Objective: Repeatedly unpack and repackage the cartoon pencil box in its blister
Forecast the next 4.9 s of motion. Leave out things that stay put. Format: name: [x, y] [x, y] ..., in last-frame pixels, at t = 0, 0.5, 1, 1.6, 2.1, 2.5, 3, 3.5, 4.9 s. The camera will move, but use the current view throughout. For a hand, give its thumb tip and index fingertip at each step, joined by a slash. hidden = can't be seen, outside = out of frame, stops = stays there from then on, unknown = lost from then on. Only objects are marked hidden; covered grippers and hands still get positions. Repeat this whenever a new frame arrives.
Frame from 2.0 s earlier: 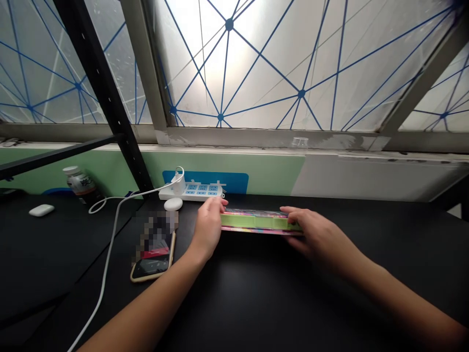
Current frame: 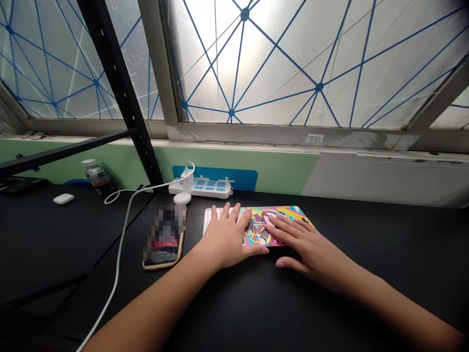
green cartoon pencil box: hidden hidden hidden [255, 240] [264, 238] [272, 235] [263, 222] [264, 222] [278, 212]
colorful printed backing card: [258, 226] [276, 238] [306, 244] [329, 251] [328, 247] [376, 260] [377, 287] [284, 264] [285, 260]
clear plastic blister tray: [263, 231] [256, 232] [249, 233] [256, 238] [267, 238] [276, 237] [266, 223] [269, 222] [273, 226]
left hand: [269, 251]/[252, 211] [282, 268]/[267, 219] [279, 266]/[264, 217] [277, 264]/[264, 218] unknown
right hand: [278, 261]/[266, 226] [296, 264]/[281, 238] [319, 252]/[301, 239] [317, 254]/[298, 236] [306, 281]/[279, 235] [348, 266]/[325, 241] [345, 290]/[301, 267] [230, 297]/[225, 253] [313, 222]/[307, 207]

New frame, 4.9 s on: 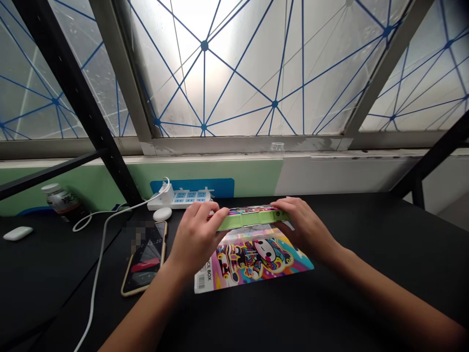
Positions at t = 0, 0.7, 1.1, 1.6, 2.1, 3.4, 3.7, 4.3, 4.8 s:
green cartoon pencil box: [248, 217] [255, 280] [259, 286] [257, 279] [257, 272] [247, 272] [251, 275] stops
left hand: [225, 224]/[226, 212] [216, 305]/[210, 257] [219, 310]/[196, 248] [218, 297]/[206, 267] [216, 289]/[210, 259] [211, 295]/[195, 246] [206, 284]/[211, 256] [211, 289]/[201, 251] [195, 285]/[196, 251]
right hand: [276, 221]/[270, 210] [294, 312]/[284, 267] [296, 242]/[288, 249] [318, 288]/[286, 255] [294, 251]/[297, 260] [241, 258]/[241, 256] [245, 259]/[244, 254] [319, 333]/[290, 242] [302, 280]/[291, 245]

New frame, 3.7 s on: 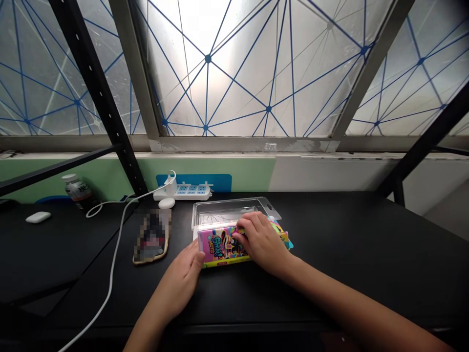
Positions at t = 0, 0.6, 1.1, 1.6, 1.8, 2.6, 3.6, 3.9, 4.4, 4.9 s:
green cartoon pencil box: [240, 245] [243, 248] [243, 246] [247, 232] [237, 208] [230, 213] [223, 206] [222, 205] [223, 208] [224, 215]
colorful printed backing card: [245, 241] [245, 241] [245, 241] [245, 241] [245, 241] [245, 241] [252, 234] [253, 232] [264, 247] [296, 223]
clear plastic blister tray: [235, 212] [235, 212] [235, 212] [235, 212] [233, 212] [228, 212] [226, 205] [224, 204] [225, 206] [226, 214]
left hand: [204, 250]/[209, 233] [208, 257]/[201, 231] [195, 250]/[196, 230] [207, 239]/[201, 220] [211, 211]/[201, 197] [234, 211]/[219, 201] [229, 205]/[229, 198] [229, 204]/[228, 197] [232, 204]/[230, 203] [237, 215]/[232, 215]
right hand: [236, 232]/[236, 230] [294, 292]/[276, 226] [283, 253]/[277, 228] [285, 238]/[278, 205] [267, 220]/[263, 195] [255, 214]/[251, 205] [241, 236]/[242, 225] [244, 230]/[248, 218] [255, 227]/[264, 226] [285, 209]/[293, 217]

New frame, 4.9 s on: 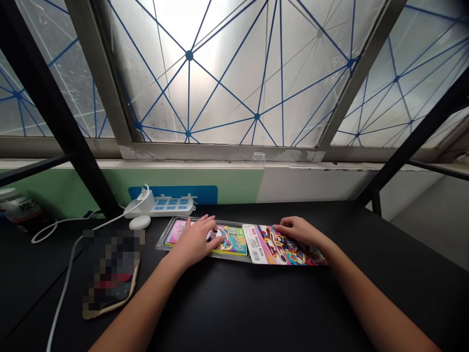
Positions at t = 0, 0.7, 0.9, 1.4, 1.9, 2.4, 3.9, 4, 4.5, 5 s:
green cartoon pencil box: [207, 239] [207, 238] [208, 238] [222, 251] [229, 250] hidden [228, 238] [231, 245] [232, 253] [232, 241]
colorful printed backing card: [286, 245] [301, 246] [303, 245] [289, 256] [282, 252] [232, 247] [234, 244] [235, 254] [239, 266] [233, 222]
clear plastic blister tray: [209, 240] [211, 239] [211, 239] [226, 251] [232, 250] hidden [229, 232] [231, 239] [234, 251] [230, 236]
left hand: [222, 238]/[217, 237] [222, 237]/[221, 231] [221, 236]/[220, 230] [237, 236]/[240, 234] [182, 225]/[189, 219] [169, 225]/[182, 214] [183, 222]/[179, 238] [193, 234]/[192, 233] [196, 279]/[214, 242] [202, 249]/[193, 212]
right hand: [274, 227]/[281, 235] [270, 230]/[277, 231] [271, 228]/[278, 229] [256, 236]/[263, 235] [268, 251]/[263, 231] [204, 252]/[207, 229] [271, 245]/[272, 247] [273, 252]/[268, 247] [263, 254]/[258, 225] [263, 247]/[265, 215]

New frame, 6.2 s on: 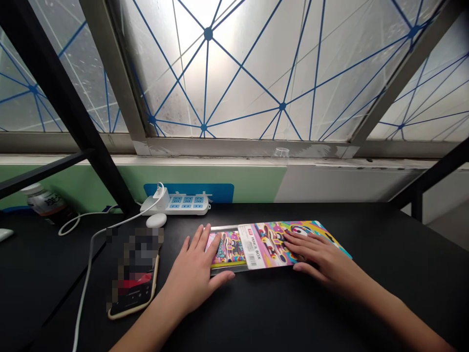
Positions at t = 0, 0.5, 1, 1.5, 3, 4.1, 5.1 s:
green cartoon pencil box: [233, 249] [237, 248] [237, 244] [241, 235] [239, 230] [263, 280] [262, 283]
colorful printed backing card: [292, 244] [302, 248] [355, 259] [281, 298] [262, 263] stops
clear plastic blister tray: [236, 249] [239, 249] [241, 246] [245, 236] [241, 233] stops
left hand: [230, 272]/[220, 235] [239, 270]/[236, 240] [227, 250]/[226, 241] [236, 234]/[228, 236] [225, 233]/[221, 216] [217, 309]/[210, 260] [220, 300]/[214, 276]
right hand: [294, 264]/[281, 246] [255, 264]/[242, 239] [314, 253]/[289, 237] [216, 321]/[211, 284] [257, 232]/[256, 221] [305, 283]/[294, 263] [294, 265]/[290, 258]

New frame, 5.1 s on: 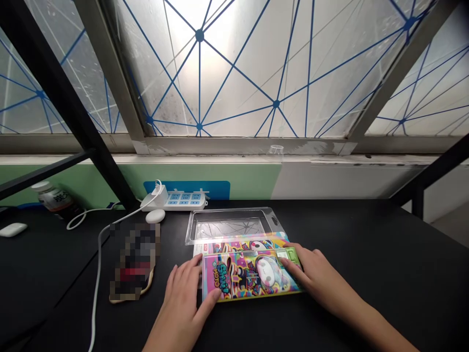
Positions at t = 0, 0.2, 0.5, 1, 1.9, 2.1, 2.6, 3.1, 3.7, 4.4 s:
green cartoon pencil box: [252, 275] [249, 275] [246, 273] [241, 272] [248, 272] [249, 273] [233, 224] [230, 232] [218, 226] [213, 234]
colorful printed backing card: [245, 246] [245, 246] [245, 246] [245, 246] [245, 246] [245, 246] [245, 246] [247, 275] [272, 280] [278, 300]
clear plastic blister tray: [233, 225] [233, 225] [233, 225] [233, 225] [233, 225] [233, 225] [233, 225] [233, 233] [221, 226] [216, 235]
left hand: [211, 289]/[207, 268] [209, 290]/[202, 253] [210, 297]/[197, 249] [199, 285]/[202, 256] [186, 278]/[192, 251] [198, 288]/[194, 252] [210, 234]/[203, 214] [229, 237]/[225, 222] [227, 233]/[221, 216] [223, 237]/[220, 226]
right hand: [283, 258]/[281, 252] [277, 255]/[280, 248] [239, 260]/[238, 255] [247, 271]/[244, 264] [297, 290]/[293, 261] [298, 294]/[293, 263] [269, 235]/[266, 217] [261, 267]/[254, 254] [265, 279]/[260, 262] [274, 255]/[290, 263]

